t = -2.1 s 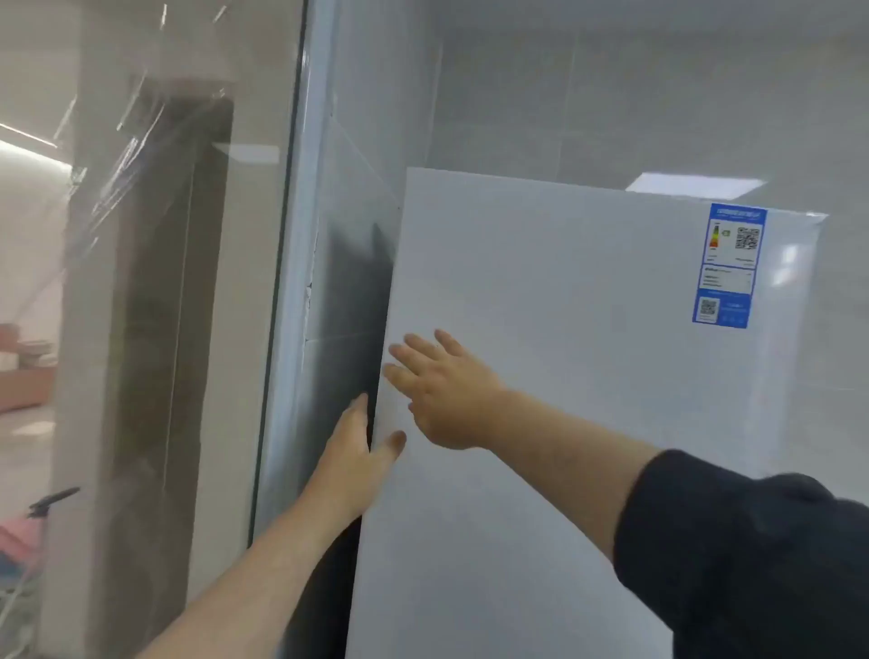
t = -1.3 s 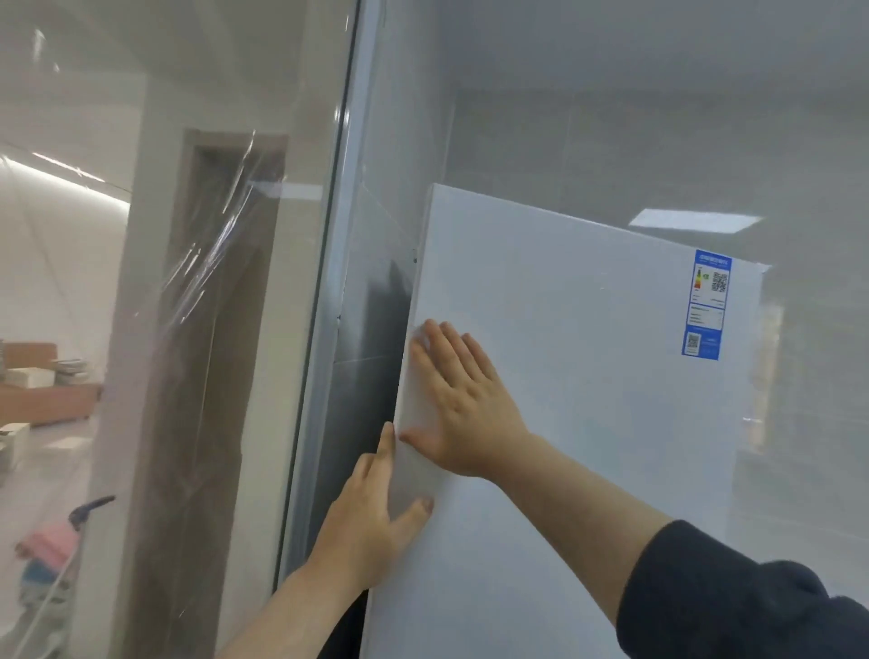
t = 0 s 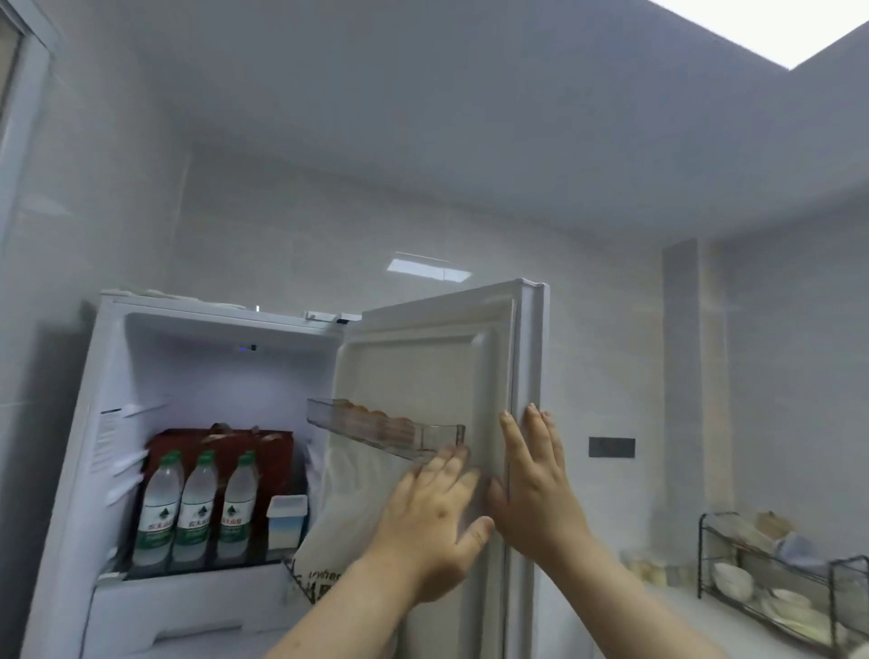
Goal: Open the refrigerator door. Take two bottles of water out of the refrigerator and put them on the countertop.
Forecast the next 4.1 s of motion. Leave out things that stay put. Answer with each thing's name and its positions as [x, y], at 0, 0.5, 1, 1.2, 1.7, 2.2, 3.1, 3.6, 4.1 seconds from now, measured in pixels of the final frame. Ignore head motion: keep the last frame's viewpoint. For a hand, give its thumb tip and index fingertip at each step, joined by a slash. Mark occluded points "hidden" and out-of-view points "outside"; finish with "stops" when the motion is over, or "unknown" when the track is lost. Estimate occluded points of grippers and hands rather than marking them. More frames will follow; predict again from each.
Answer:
white refrigerator door: [428, 489] [448, 477] stops
green-capped water bottle: [159, 511] [159, 511] [159, 511] [159, 511] [159, 511] [159, 505] [212, 462] [433, 581] outside
green-capped water bottle: [197, 510] [197, 510] [197, 510] [197, 510] [197, 510] [195, 505] [269, 480] outside hidden
left hand: [489, 514]/[479, 450] [435, 488]/[432, 419] [73, 426]/[54, 363] [61, 413]/[47, 363] [153, 446]/[132, 418] [180, 484]/[172, 484] [243, 445]/[250, 422] [498, 550]/[507, 486] outside
right hand: [495, 478]/[506, 410] [432, 452]/[448, 397] [221, 433]/[247, 382] [184, 425]/[217, 383] [182, 456]/[220, 428] [178, 484]/[203, 479] [241, 453]/[293, 428] [518, 580]/[586, 520] outside

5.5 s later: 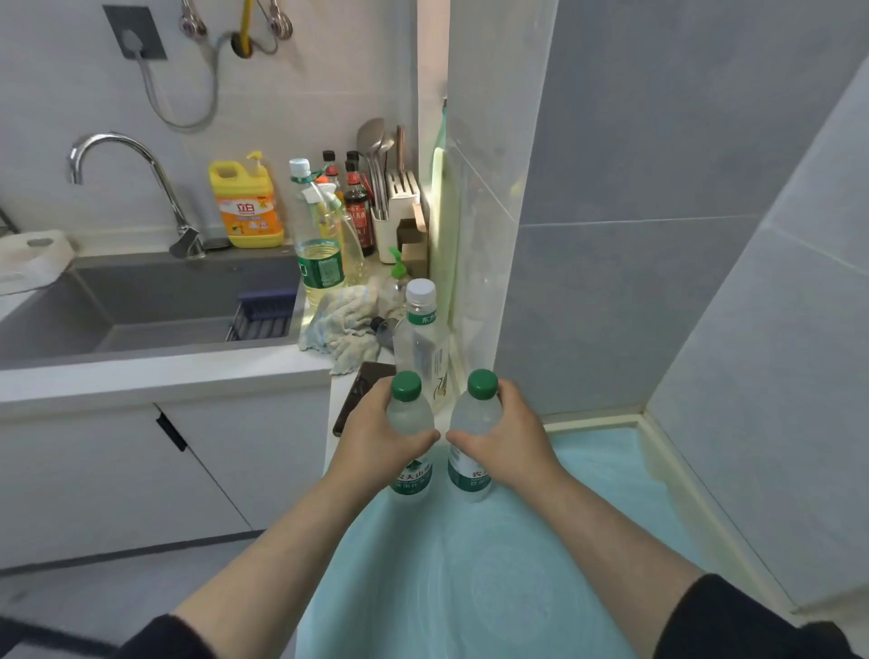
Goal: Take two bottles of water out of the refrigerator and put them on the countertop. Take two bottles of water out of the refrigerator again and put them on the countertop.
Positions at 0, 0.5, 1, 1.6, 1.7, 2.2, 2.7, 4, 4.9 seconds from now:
left hand: [438, 435]/[422, 389] [62, 405]/[25, 200] unknown
right hand: [447, 434]/[478, 390] [277, 351]/[349, 218] unknown

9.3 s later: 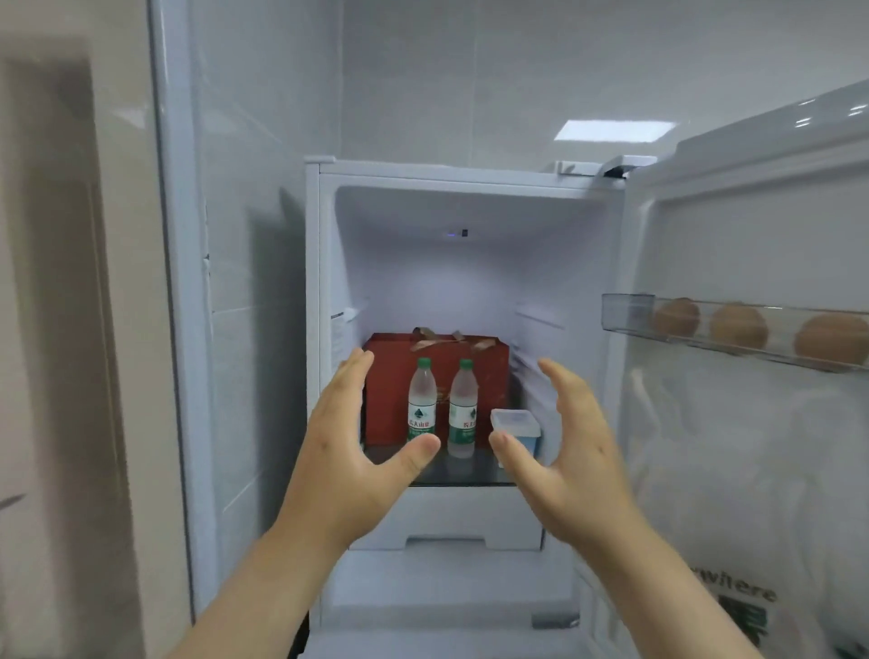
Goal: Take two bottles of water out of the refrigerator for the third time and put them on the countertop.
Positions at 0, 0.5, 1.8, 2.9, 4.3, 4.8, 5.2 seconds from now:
green-capped water bottle: [422, 405] [422, 405] [433, 352] hidden hidden hidden hidden
green-capped water bottle: [463, 409] [463, 409] [490, 376] hidden hidden hidden hidden
left hand: [439, 441]/[376, 341] [432, 377]/[396, 346] [450, 372]/[432, 356] unknown
right hand: [494, 434]/[533, 355] [448, 384]/[484, 358] [470, 373]/[503, 356] unknown

